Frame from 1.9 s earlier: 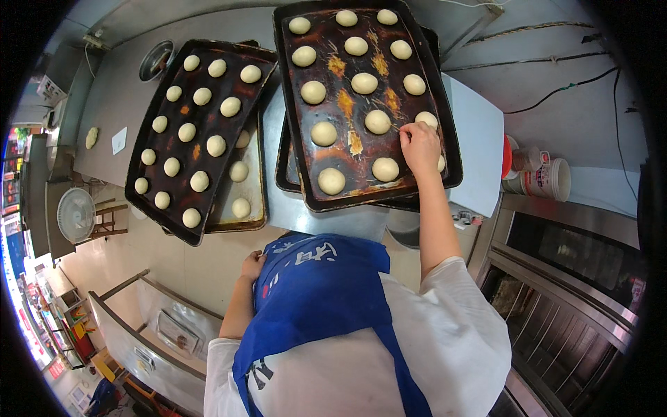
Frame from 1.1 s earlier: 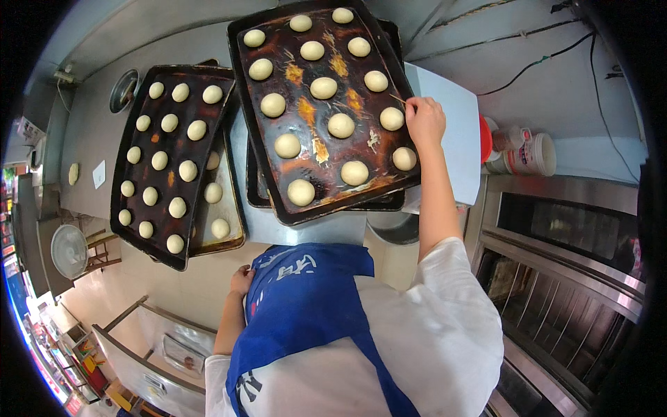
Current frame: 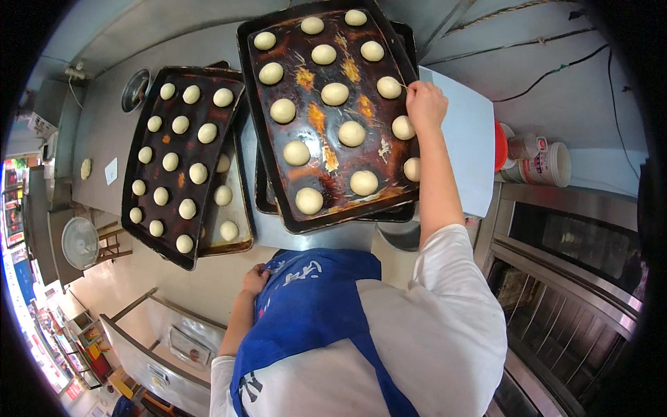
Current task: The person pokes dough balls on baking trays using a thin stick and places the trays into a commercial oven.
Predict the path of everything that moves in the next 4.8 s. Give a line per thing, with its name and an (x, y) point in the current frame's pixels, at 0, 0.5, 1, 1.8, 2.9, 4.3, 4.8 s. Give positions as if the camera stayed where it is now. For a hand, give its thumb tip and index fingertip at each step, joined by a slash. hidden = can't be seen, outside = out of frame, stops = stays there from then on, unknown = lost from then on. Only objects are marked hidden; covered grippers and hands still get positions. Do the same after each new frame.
thin wooden stick: (401, 85) (414, 130) (425, 116) (285, 67) (395, 84) (321, 42) (401, 42)
left hand: (267, 271)/(263, 266) (267, 269)/(262, 265) (268, 273)/(264, 269) (306, 232)/(308, 230) (303, 233)/(307, 231) (304, 227)/(306, 235) (302, 226)/(303, 226)
right hand: (413, 88)/(414, 89) (426, 133)/(426, 132) (439, 118)/(440, 117) (297, 64)/(299, 64) (406, 86)/(407, 84) (334, 40)/(335, 40) (412, 45)/(413, 45)

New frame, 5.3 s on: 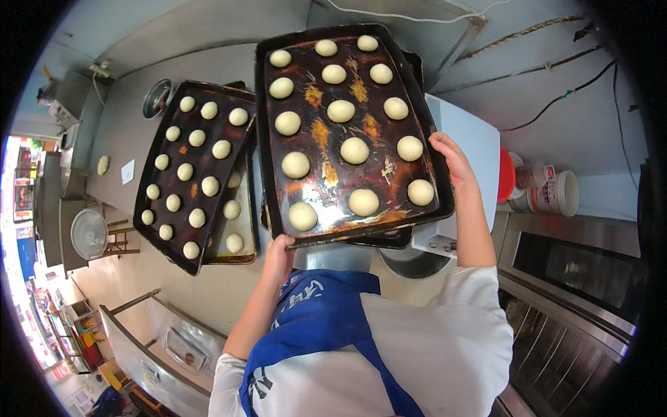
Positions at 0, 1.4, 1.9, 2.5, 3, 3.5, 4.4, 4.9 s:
thin wooden stick: hidden (557, 352) (572, 359) (571, 353) (586, 348) (553, 348) (357, 301) hidden
dark baking tray of dough balls with orange stains: (343, 121) (561, 332) (576, 345) (581, 335) (588, 330) hidden hidden hidden
dark baking tray of dough balls with orange patches: (386, 239) (386, 239) (386, 239) (386, 239) (386, 239) (386, 239) (386, 239) (349, 129)
left hand: (290, 237)/(293, 231) (511, 360)/(516, 342) (553, 347)/(557, 338) (568, 319)/(569, 316) (584, 314)/(579, 305) (342, 354)/(334, 351) (303, 350)/(301, 347) (272, 302)/(267, 298)
right hand: (433, 140)/(430, 138) (555, 357)/(554, 357) (569, 363)/(568, 361) (569, 359)/(570, 359) (583, 355)/(585, 353) (507, 349)/(508, 350) (367, 301)/(370, 301) (413, 165)/(413, 163)

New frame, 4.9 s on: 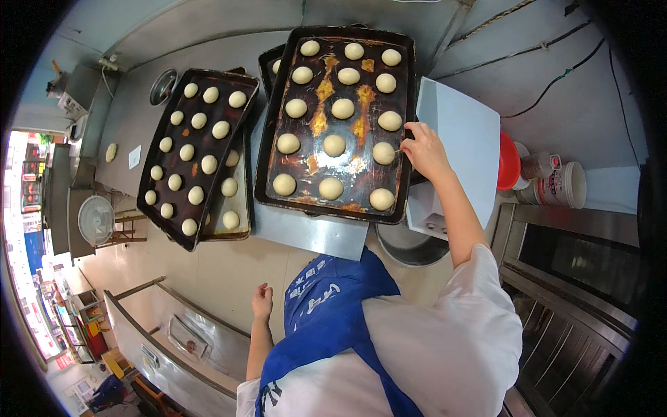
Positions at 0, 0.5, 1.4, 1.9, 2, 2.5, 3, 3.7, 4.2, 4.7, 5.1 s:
thin wooden stick: hidden hidden (370, 46) (368, 48) (372, 45) (314, 53) hidden hidden (413, 142) (428, 138) (452, 135)
dark baking tray of dough balls with orange patches: (342, 113) (345, 108) (343, 111) (342, 112) (340, 112) (338, 108) (331, 109) (344, 88) (329, 120) (350, 119) (383, 113)
left hand: (269, 288)/(265, 285) (276, 278)/(271, 274) (262, 213)/(270, 216) (264, 217)/(271, 218) (263, 217)/(271, 218) (265, 216)/(274, 217) (270, 216)/(276, 206) (254, 219)/(263, 198) (248, 211)/(259, 190) (267, 196)/(276, 180) (302, 175)/(308, 165)
right hand: (407, 148)/(407, 146) (409, 141)/(409, 139) (380, 48)/(381, 49) (377, 47)/(380, 48) (382, 45)/(385, 45) (323, 50)/(325, 51) (407, 162)/(408, 162) (414, 152)/(413, 153) (413, 152)/(413, 151) (426, 150)/(425, 150) (449, 145)/(448, 146)

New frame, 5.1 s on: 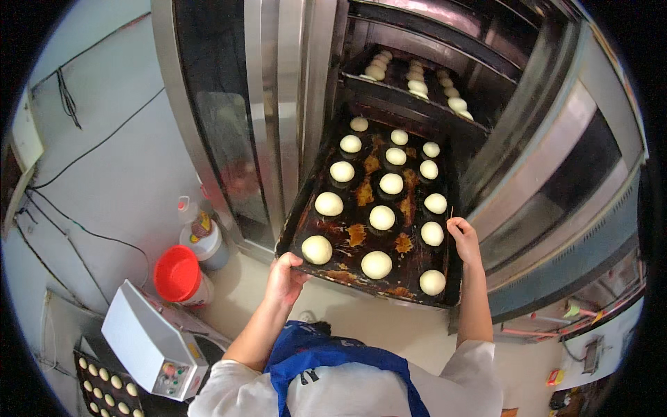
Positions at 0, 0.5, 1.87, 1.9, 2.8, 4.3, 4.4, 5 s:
thin wooden stick: (451, 213) (432, 239) outside outside (333, 131) (401, 198) (413, 214) (438, 263)
dark baking tray of dough balls with orange patches: (389, 193) (417, 176) hidden hidden hidden hidden hidden hidden
dark baking tray of dough balls with reddish marks: (108, 396) (108, 396) (108, 396) (108, 396) (108, 396) (351, 187) (361, 194) (402, 252)
left hand: (297, 259)/(303, 249) (349, 213)/(351, 212) outside outside outside (294, 320)/(294, 317) (292, 326)/(293, 319) (298, 342)/(304, 328)
right hand: (449, 223)/(448, 225) (445, 239)/(444, 239) outside outside (342, 133)/(342, 137) (407, 206)/(403, 207) (417, 222)/(414, 224) (444, 271)/(441, 270)

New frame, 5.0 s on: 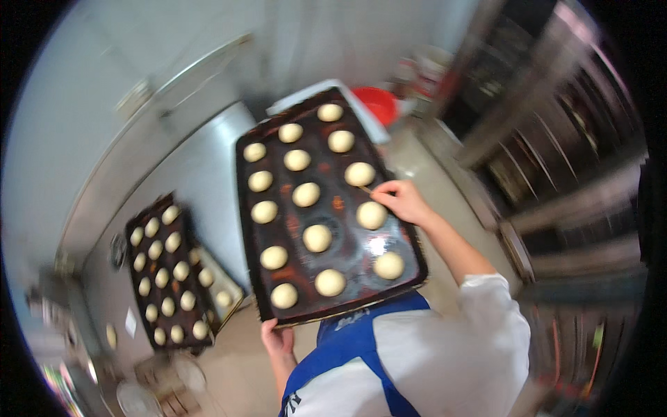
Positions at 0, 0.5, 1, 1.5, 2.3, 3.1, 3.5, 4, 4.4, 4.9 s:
thin wooden stick: (366, 191) (450, 177) (502, 169) (508, 151) hidden (481, 371) outside (187, 359) (146, 263) (146, 215)
dark baking tray of dough balls with reddish marks: (310, 202) (398, 167) (462, 143) (470, 136) (548, 140) hidden hidden hidden hidden hidden
left hand: (272, 321)/(274, 306) (330, 291)/(330, 270) (405, 226)/(405, 209) (422, 194)/(422, 184) (519, 132)/(500, 132) (387, 399)/(378, 396) (398, 415)/(401, 413) (267, 406)/(266, 402) (169, 366)/(174, 361) (138, 336)/(134, 333)
right hand: (375, 196)/(374, 196) (456, 184)/(454, 185) (505, 176)/(503, 176) (515, 154)/(515, 156) (552, 168)/(551, 168) (495, 361)/(496, 364) (364, 410)/(364, 413) (192, 357)/(192, 355) (151, 263)/(152, 261) (148, 213)/(150, 212)

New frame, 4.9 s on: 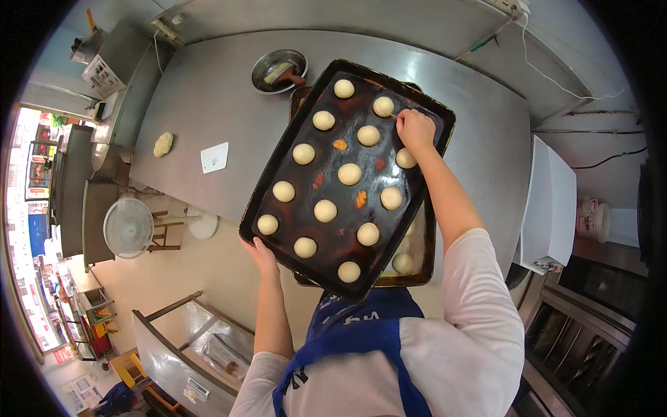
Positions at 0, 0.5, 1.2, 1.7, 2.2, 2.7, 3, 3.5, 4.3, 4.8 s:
thin wooden stick: (393, 117) hidden hidden (389, 136) (402, 217) (394, 229) (418, 249) (421, 314) (455, 363) (466, 349)
dark baking tray of dough balls with two small orange spots: (349, 174) (351, 174) (352, 175) (351, 178) (351, 176) (364, 173) (389, 200) (409, 250) (469, 324) (471, 306)
left hand: (256, 236)/(242, 228) (256, 241)/(244, 233) (258, 240)/(247, 234) (258, 242)/(249, 237) (260, 237)/(259, 231) (266, 230)/(277, 216) (274, 249)/(283, 230) (271, 275)/(287, 254) (378, 352)/(390, 333) (398, 330)/(405, 318)
right hand: (401, 118)/(403, 118) (401, 111)/(405, 111) (394, 106)/(396, 106) (400, 136)/(401, 135) (412, 223)/(414, 222) (396, 237)/(395, 239) (421, 257)/(421, 257) (420, 325)/(420, 322) (458, 368)/(456, 368) (466, 356)/(463, 354)

